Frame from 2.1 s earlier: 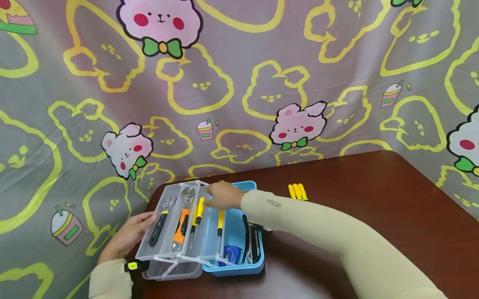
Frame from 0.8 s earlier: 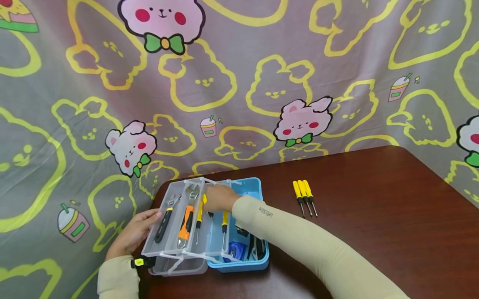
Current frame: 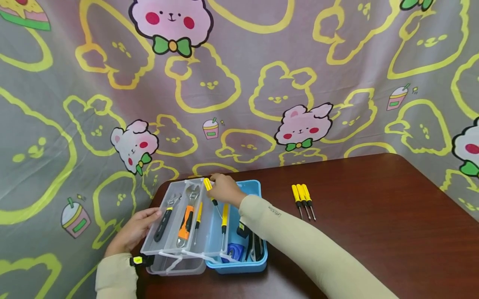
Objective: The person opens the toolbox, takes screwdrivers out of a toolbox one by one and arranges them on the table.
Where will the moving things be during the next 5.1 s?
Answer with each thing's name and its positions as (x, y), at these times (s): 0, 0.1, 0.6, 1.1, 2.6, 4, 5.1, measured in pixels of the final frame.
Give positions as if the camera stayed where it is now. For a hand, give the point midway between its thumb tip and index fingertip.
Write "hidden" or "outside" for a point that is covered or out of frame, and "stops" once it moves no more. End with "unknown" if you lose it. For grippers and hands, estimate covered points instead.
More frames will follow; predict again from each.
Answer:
yellow-handled flathead screwdriver: (213, 199) (214, 197) (214, 192) (217, 185) (254, 184) (266, 189) (284, 189)
right hand: (207, 187) (207, 185) (209, 181) (211, 173) (249, 172) (261, 179) (280, 177)

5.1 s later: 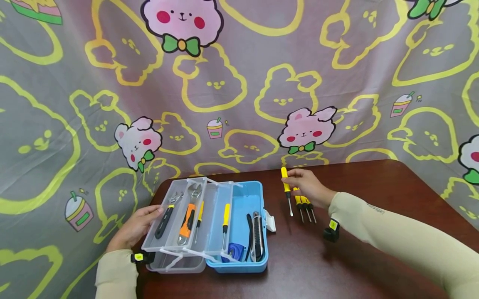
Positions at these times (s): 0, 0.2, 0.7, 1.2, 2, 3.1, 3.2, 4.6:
yellow-handled flathead screwdriver: (287, 190) (290, 190) (301, 184) (308, 187) (317, 187) (322, 197) (322, 199) (319, 202)
right hand: (283, 178) (287, 178) (299, 173) (308, 175) (316, 177) (318, 188) (317, 188) (313, 194)

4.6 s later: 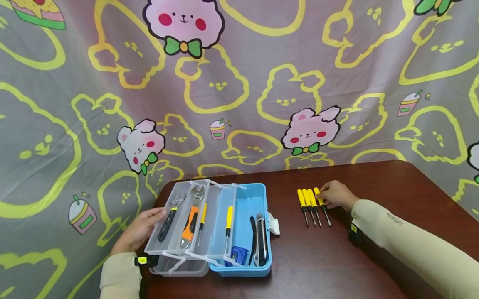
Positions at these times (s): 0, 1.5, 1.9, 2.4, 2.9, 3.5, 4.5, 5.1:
yellow-handled flathead screwdriver: (323, 205) (312, 207) stops
yellow-handled screwdriver: (228, 228) (228, 228) (228, 228) (228, 228) (228, 228) (228, 227) (225, 220) (222, 212)
right hand: (318, 196) (309, 192) (285, 194) (255, 205) (234, 206) (227, 216) (223, 213) (214, 202)

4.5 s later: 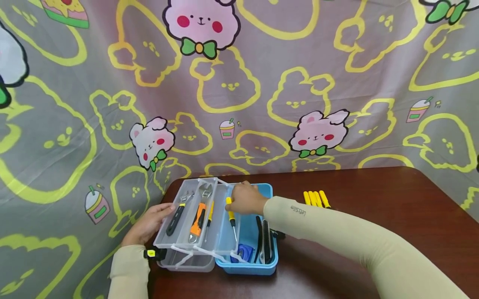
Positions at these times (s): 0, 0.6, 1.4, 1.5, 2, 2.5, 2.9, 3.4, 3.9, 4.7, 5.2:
yellow-handled screwdriver: (232, 218) (230, 210) (234, 207) (234, 206) (239, 197) (255, 197) (265, 198) (275, 197) (286, 194) (302, 193) (315, 192)
right hand: (231, 210) (223, 199) (228, 191) (229, 190) (236, 179) (251, 181) (262, 181) (272, 180) (284, 177) (301, 177) (314, 176)

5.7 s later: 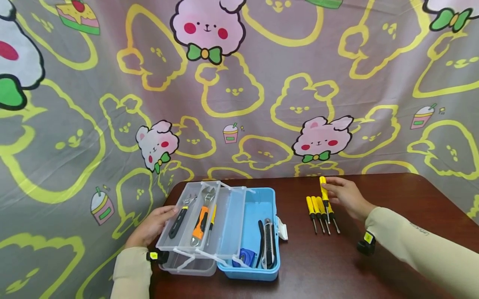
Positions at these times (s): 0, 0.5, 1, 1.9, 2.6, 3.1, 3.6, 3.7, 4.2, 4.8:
yellow-handled screwdriver: (325, 199) (331, 201) (337, 208) (336, 211) stops
right hand: (323, 181) (328, 184) (334, 191) (331, 201) (330, 202) (332, 202) (326, 202) (325, 202) (310, 194) (273, 184)

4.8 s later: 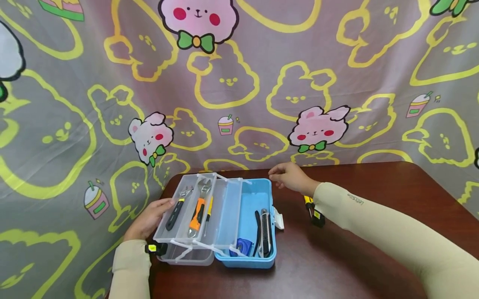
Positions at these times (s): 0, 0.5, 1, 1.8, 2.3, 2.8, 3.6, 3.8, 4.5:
small yellow-handled screwdriver: (209, 214) (209, 214) (209, 214) (209, 214) (209, 214) (210, 214) (224, 210) (224, 206) (224, 189)
right hand: (269, 177) (252, 173) (237, 179) (216, 195) (210, 204) (211, 204) (214, 199) (214, 195) (220, 177)

